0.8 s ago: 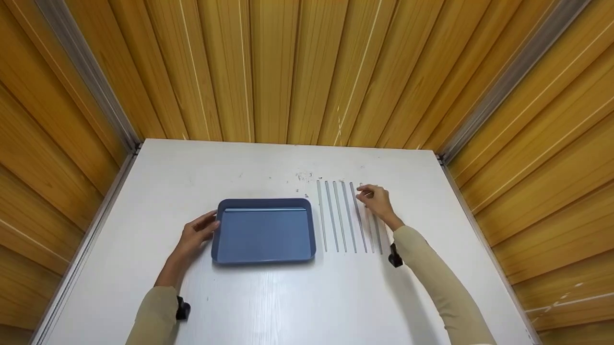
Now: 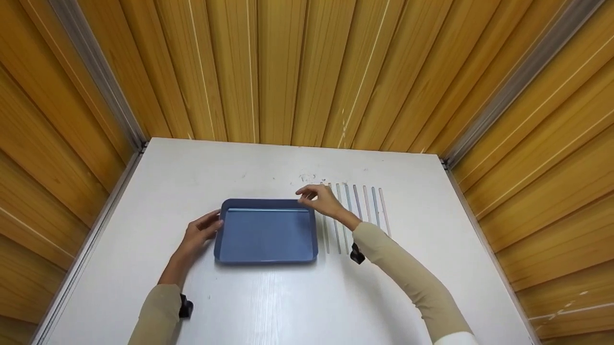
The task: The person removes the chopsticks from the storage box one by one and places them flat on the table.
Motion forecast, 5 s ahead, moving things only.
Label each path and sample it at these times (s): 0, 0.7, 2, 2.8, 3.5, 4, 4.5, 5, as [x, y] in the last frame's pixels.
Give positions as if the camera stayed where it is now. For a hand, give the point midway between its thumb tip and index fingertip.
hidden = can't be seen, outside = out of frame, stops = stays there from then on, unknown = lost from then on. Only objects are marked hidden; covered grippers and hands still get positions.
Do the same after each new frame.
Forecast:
light blue straw-like chopstick: [269, 210] [269, 210] [269, 222] [268, 219] [278, 210] [299, 196] [337, 192] [366, 194]
right hand: [303, 200] [267, 215] [263, 224] [265, 218] [274, 204] [300, 193] [340, 189] [369, 191]

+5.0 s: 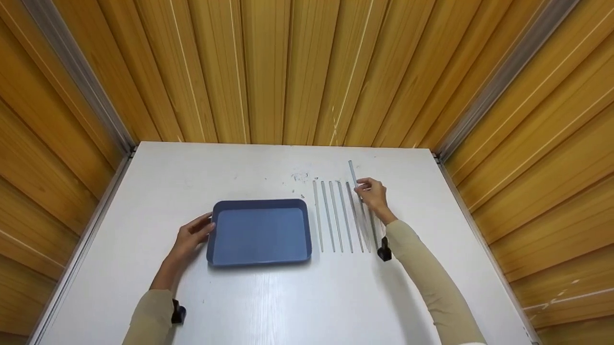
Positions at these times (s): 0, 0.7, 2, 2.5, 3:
light blue straw-like chopstick: [359, 192] [381, 203] [391, 222] stops
right hand: [361, 188] [384, 197] [392, 211] stops

